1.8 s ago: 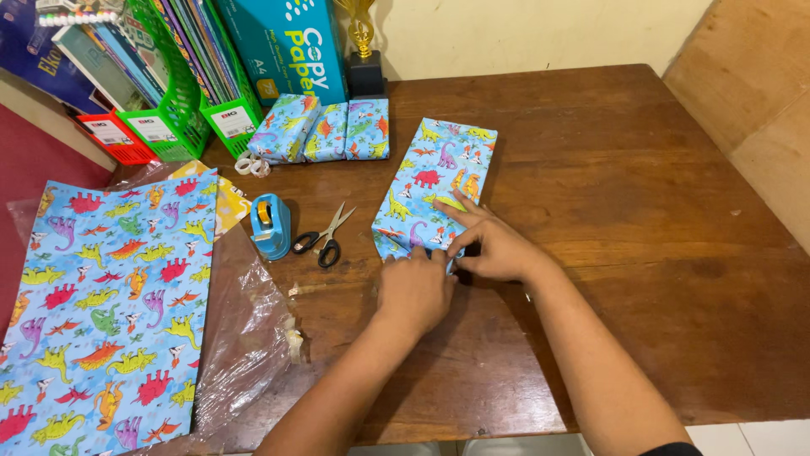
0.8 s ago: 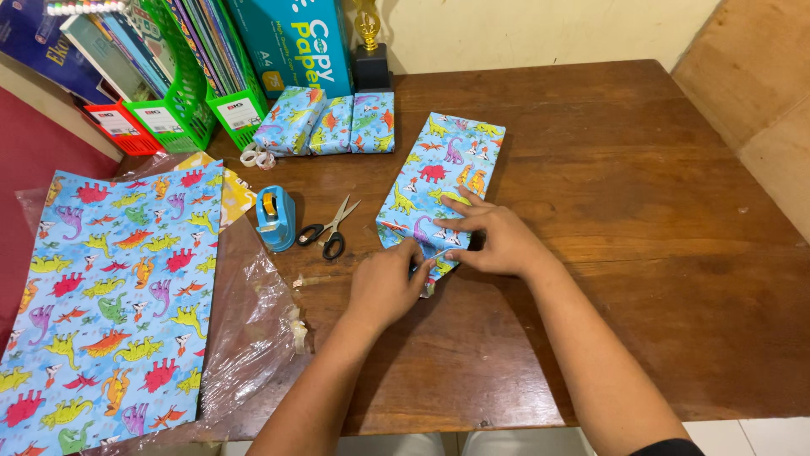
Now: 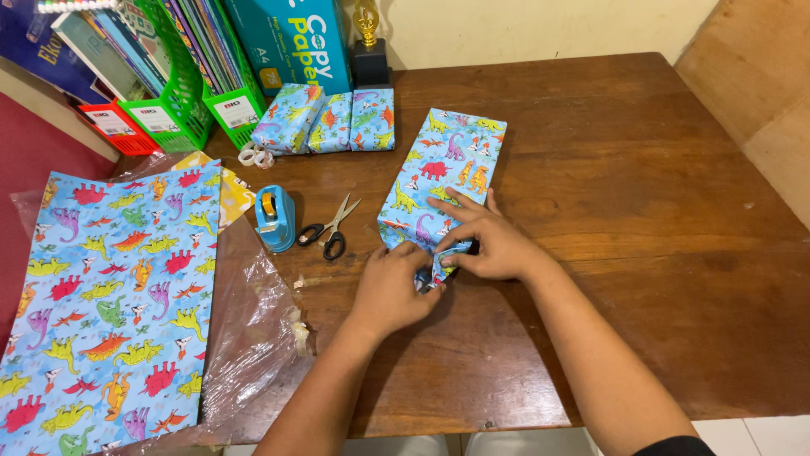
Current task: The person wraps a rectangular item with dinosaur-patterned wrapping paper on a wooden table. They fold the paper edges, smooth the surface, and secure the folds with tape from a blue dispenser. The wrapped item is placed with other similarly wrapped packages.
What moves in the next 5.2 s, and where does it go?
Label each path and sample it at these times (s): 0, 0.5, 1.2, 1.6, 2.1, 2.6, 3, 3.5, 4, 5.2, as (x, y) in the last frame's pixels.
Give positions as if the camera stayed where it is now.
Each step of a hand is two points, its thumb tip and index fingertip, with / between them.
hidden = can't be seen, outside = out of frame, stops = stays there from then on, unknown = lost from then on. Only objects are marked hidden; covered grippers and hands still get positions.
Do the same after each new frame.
left hand: (441, 290)/(430, 267) (432, 301)/(421, 269) (434, 294)/(433, 290) (432, 289)/(420, 286) (404, 319)/(399, 315) (328, 303)/(326, 297) (324, 289)/(333, 260) (451, 270)/(425, 259) (436, 288)/(416, 275) (425, 261)/(411, 256)
right hand: (449, 266)/(443, 257) (446, 261)/(448, 259) (445, 262)/(446, 258) (444, 260)/(445, 258) (445, 260)/(446, 258) (445, 262)/(444, 257) (445, 261)/(443, 258) (445, 258)/(441, 241) (444, 257)/(443, 252) (446, 254)/(441, 224)

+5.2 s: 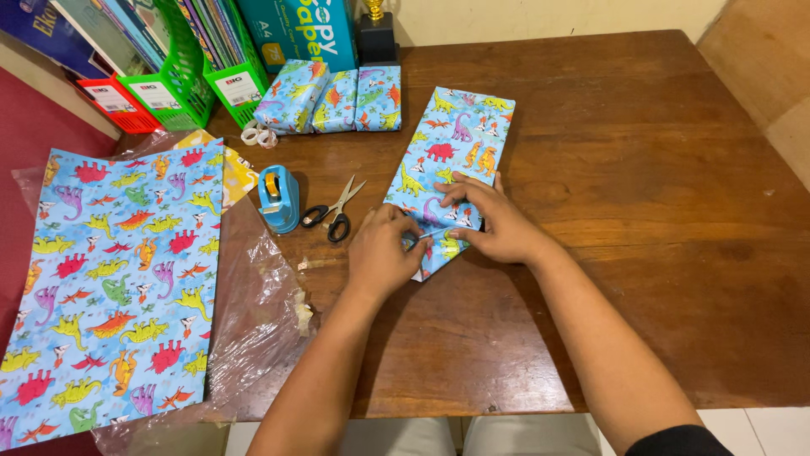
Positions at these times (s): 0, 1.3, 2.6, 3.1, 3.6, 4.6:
left hand: (430, 243)/(415, 238) (430, 282)/(441, 260) (450, 296)/(456, 273) (441, 284)/(435, 273) (443, 280)/(441, 273) (438, 297)/(438, 281)
right hand: (451, 237)/(447, 206) (465, 244)/(455, 184) (458, 242)/(457, 184) (458, 241)/(458, 184) (460, 241)/(457, 185) (460, 240)/(455, 193)

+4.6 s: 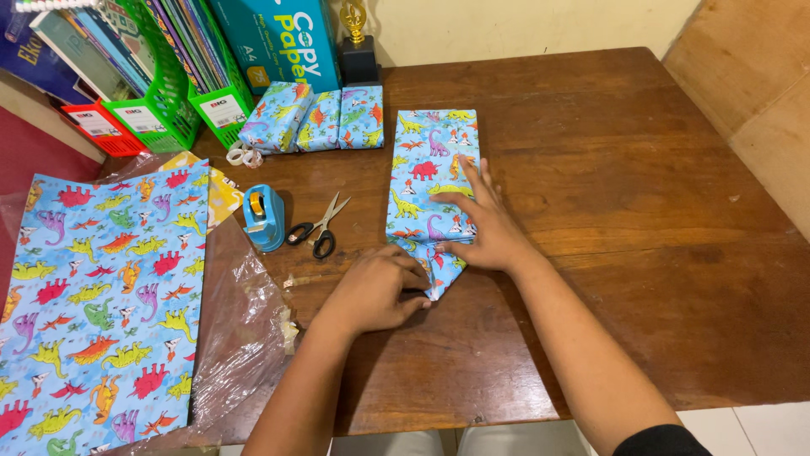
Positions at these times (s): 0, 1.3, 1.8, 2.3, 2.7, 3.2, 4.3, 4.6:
left hand: (423, 308)/(422, 293) (419, 298)/(431, 275) (435, 306)/(444, 284) (445, 306)/(435, 278) (445, 318)/(434, 283) (438, 292)/(436, 288) (424, 258)/(410, 227) (417, 247)/(412, 238)
right hand: (443, 251)/(436, 206) (442, 249)/(459, 231) (442, 247)/(461, 229) (440, 249)/(457, 229) (442, 253)/(454, 232) (443, 249)/(454, 229) (449, 239)/(451, 237) (448, 237)/(453, 236)

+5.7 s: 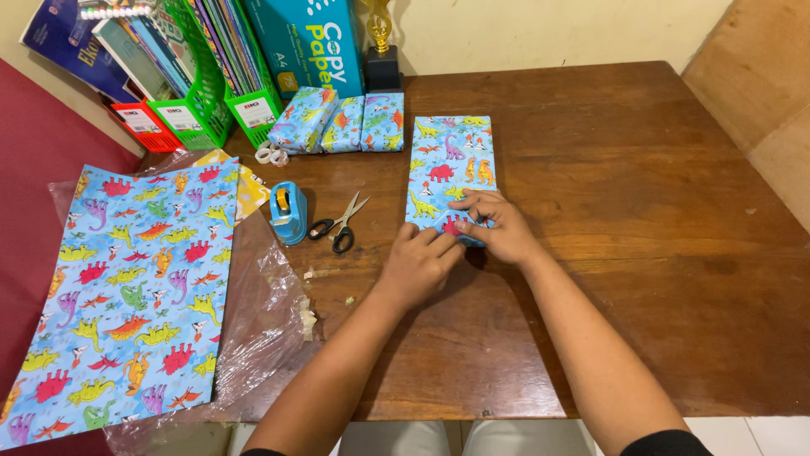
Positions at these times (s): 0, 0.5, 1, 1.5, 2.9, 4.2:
left hand: (450, 257)/(456, 253) (473, 307)/(476, 290) (462, 300)/(457, 290) (464, 302)/(457, 291) (443, 213)/(420, 209) (440, 209)/(404, 184)
right hand: (458, 227)/(477, 228) (458, 227)/(475, 228) (457, 226)/(476, 227) (457, 225)/(474, 227) (455, 217)/(464, 168) (461, 211)/(452, 192)

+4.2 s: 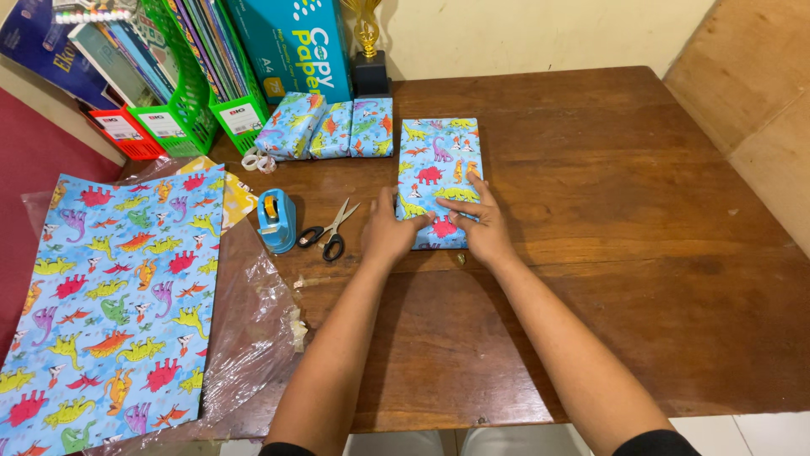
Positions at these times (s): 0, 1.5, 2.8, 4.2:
large box wrapped in blue dinosaur paper: (439, 182) (442, 183) (417, 182) (417, 182)
left hand: (432, 217)/(396, 192) (422, 226)/(422, 218) (259, 217)/(257, 226) (267, 263)/(270, 264)
right hand: (452, 218)/(444, 200) (450, 218)/(446, 196) (276, 238)/(256, 201) (265, 236)/(260, 212)

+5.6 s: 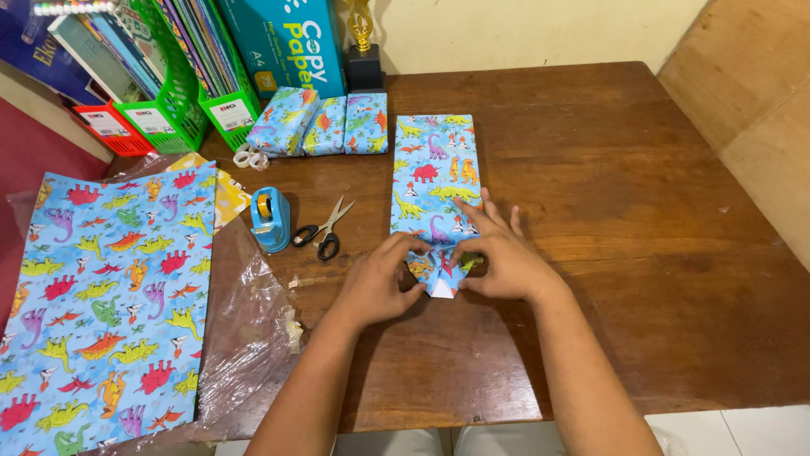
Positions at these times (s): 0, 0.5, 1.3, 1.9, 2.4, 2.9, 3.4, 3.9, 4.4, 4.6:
left hand: (424, 288)/(426, 252) (427, 296)/(421, 246) (426, 253)/(414, 224) (426, 229)/(422, 195) (430, 222)/(412, 190) (427, 221)/(409, 192) (427, 219)/(409, 190) (414, 207)/(407, 202) (418, 221)/(414, 217) (419, 223)/(415, 218)
right hand: (465, 291)/(455, 266) (468, 285)/(461, 261) (450, 238)/(450, 232) (450, 231)/(462, 219) (448, 228)/(460, 222) (448, 229)/(454, 223) (444, 221)/(449, 195) (445, 220)/(446, 213) (443, 222)/(439, 211) (449, 219)/(438, 210)

